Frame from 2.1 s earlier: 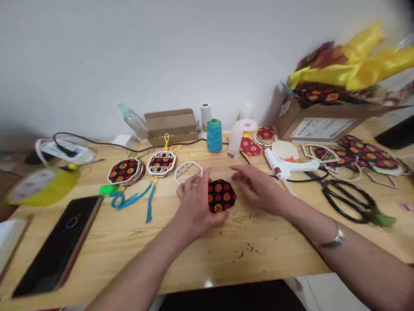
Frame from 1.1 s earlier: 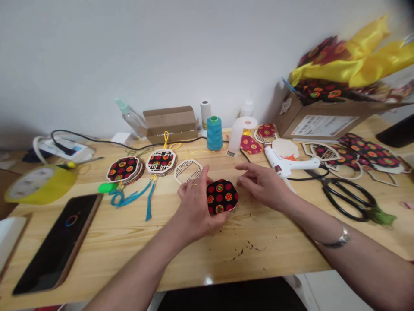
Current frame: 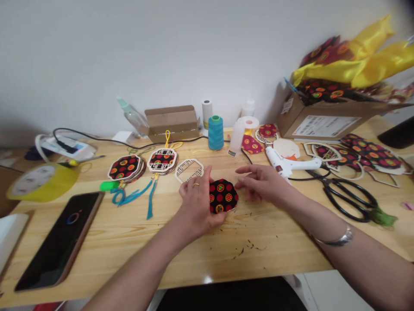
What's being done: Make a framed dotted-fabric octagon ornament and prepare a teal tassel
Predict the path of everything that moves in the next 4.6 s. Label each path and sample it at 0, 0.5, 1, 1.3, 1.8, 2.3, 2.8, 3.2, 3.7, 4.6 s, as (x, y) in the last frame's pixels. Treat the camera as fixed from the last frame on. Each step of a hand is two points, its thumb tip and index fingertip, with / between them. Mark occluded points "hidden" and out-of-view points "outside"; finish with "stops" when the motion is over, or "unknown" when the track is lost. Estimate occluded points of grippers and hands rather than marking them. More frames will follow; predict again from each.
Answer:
fabric-backed wooden octagon: (222, 197) (220, 188) (224, 174) (221, 183) (224, 192) (226, 188) (228, 189) (228, 199) stops
left hand: (225, 209)/(212, 166) (226, 200)/(204, 158) (214, 181)/(216, 177) (215, 181)/(214, 180) (215, 190)/(214, 185) (212, 191)/(211, 183) (213, 195)/(214, 182) (213, 193)/(213, 183) (209, 192)/(212, 182) (209, 192)/(213, 183)
right hand: (239, 179)/(236, 173) (233, 189)/(234, 194) (244, 181)/(242, 183) (241, 192)/(240, 196) (242, 177)/(238, 171) (242, 182)/(232, 175) (239, 181)/(229, 178) (265, 182)/(260, 182) (346, 153)/(337, 153) (397, 110)/(388, 117)

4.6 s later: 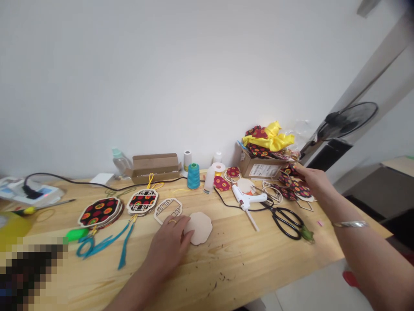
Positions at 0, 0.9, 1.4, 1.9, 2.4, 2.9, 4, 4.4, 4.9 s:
black dotted fabric piece: (289, 168) (192, 231) (192, 230) (194, 231) (195, 232) (222, 212) (234, 192) stops
black dotted fabric piece: (299, 188) (299, 188) (287, 181) (301, 183) (292, 174) (253, 192) (198, 222) stops
left hand: (188, 229)/(192, 220) (194, 222)/(196, 222) (192, 220)/(195, 220) (194, 223)/(197, 223) (195, 224)/(198, 226) (220, 205)/(223, 210) (191, 216)/(192, 215) (192, 217)/(190, 220) (191, 218)/(190, 223)
right hand: (295, 165)/(294, 168) (229, 208)/(228, 218) (287, 185)/(290, 183) (304, 169)/(303, 169) (295, 167)/(295, 168) (254, 183)/(251, 182) (205, 219)/(210, 227) stops

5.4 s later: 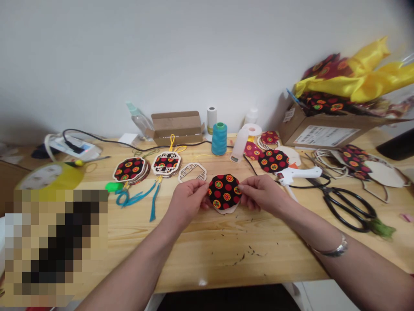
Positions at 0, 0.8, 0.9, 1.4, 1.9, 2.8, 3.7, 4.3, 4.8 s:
black dotted fabric piece: (224, 192) (228, 215) (228, 220) (220, 195) (224, 191) (224, 196) (224, 197) (220, 195) (197, 179)
left hand: (214, 183)/(213, 189) (225, 196)/(226, 189) (228, 203)/(228, 201) (218, 186)/(220, 183) (217, 189)/(212, 193) (214, 197)/(209, 200) (213, 196)/(209, 202) (222, 197)/(219, 181) (196, 175)/(189, 158)
right hand: (238, 188)/(241, 199) (238, 199)/(243, 210) (237, 197)/(242, 208) (233, 192)/(237, 202) (235, 188)/(240, 195) (236, 193)/(241, 199) (237, 194)/(240, 200) (228, 206)/(229, 210) (285, 150)/(287, 145)

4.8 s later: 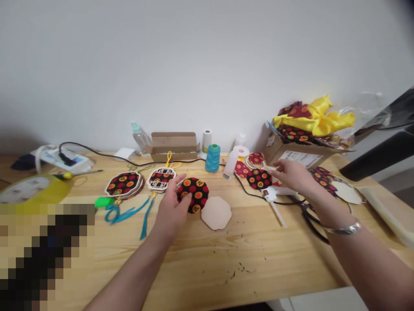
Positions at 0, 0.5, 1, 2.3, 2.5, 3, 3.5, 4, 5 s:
black dotted fabric piece: (259, 179) (248, 191) (214, 212) (215, 206) (216, 200) (218, 208) (216, 204) stops
black dotted fabric piece: (193, 194) (179, 190) stops
left hand: (192, 190)/(186, 174) (202, 194)/(205, 181) (211, 205)/(214, 201) (208, 202)/(211, 199) (212, 203)/(214, 198) (215, 210)/(218, 201) (209, 201)/(208, 196) (209, 200)/(209, 197) (208, 206)/(205, 212)
right hand: (269, 170)/(271, 166) (256, 184)/(250, 169) (224, 200)/(221, 196) (225, 199)/(227, 205) (226, 197)/(228, 202) (225, 195)/(225, 199) (226, 199)/(228, 202) (227, 197)/(228, 201) (227, 200)/(230, 207)

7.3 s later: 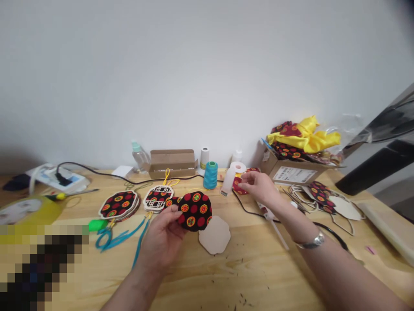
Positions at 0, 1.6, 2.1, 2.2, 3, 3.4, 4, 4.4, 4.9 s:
black dotted fabric piece: (195, 212) (217, 259) (215, 281) (212, 269) hidden hidden hidden hidden hidden
translucent glue bottle: (228, 180) (251, 218) (249, 209) (249, 206) (236, 208) (235, 209) (240, 205) (242, 203) (245, 202)
left hand: (183, 213)/(180, 207) (208, 254)/(206, 255) (212, 266)/(222, 275) (221, 266)/(222, 273) (218, 254)/(217, 254) (218, 253)/(217, 253) (216, 252)/(216, 249) (216, 252)/(215, 247) (216, 251)/(216, 245)
right hand: (240, 184)/(240, 181) (240, 219)/(240, 203) unknown

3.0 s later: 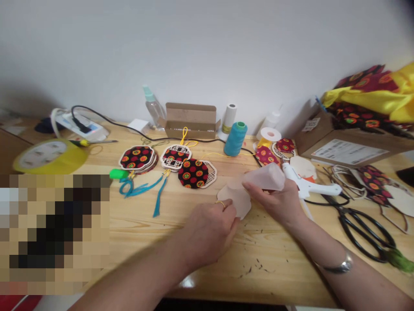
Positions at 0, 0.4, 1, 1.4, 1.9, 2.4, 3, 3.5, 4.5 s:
translucent glue bottle: (264, 179) (261, 179) (267, 177) (271, 175) (275, 174) (278, 174) (277, 176) (280, 173) (261, 181)
left hand: (237, 221)/(234, 219) (237, 219)/(234, 218) (235, 218)/(233, 214) (235, 218)/(233, 213) (235, 217)/(234, 211) (236, 217)/(234, 210) (235, 217)/(234, 211) (235, 217)/(234, 211) (230, 223)/(232, 219)
right hand: (246, 183)/(255, 191) (244, 185)/(252, 192) (250, 182)/(261, 192) (254, 181)/(263, 189) (258, 180)/(266, 186) (261, 181)/(269, 189) (262, 185)/(269, 192) (261, 180)/(269, 187) (244, 188)/(248, 190)

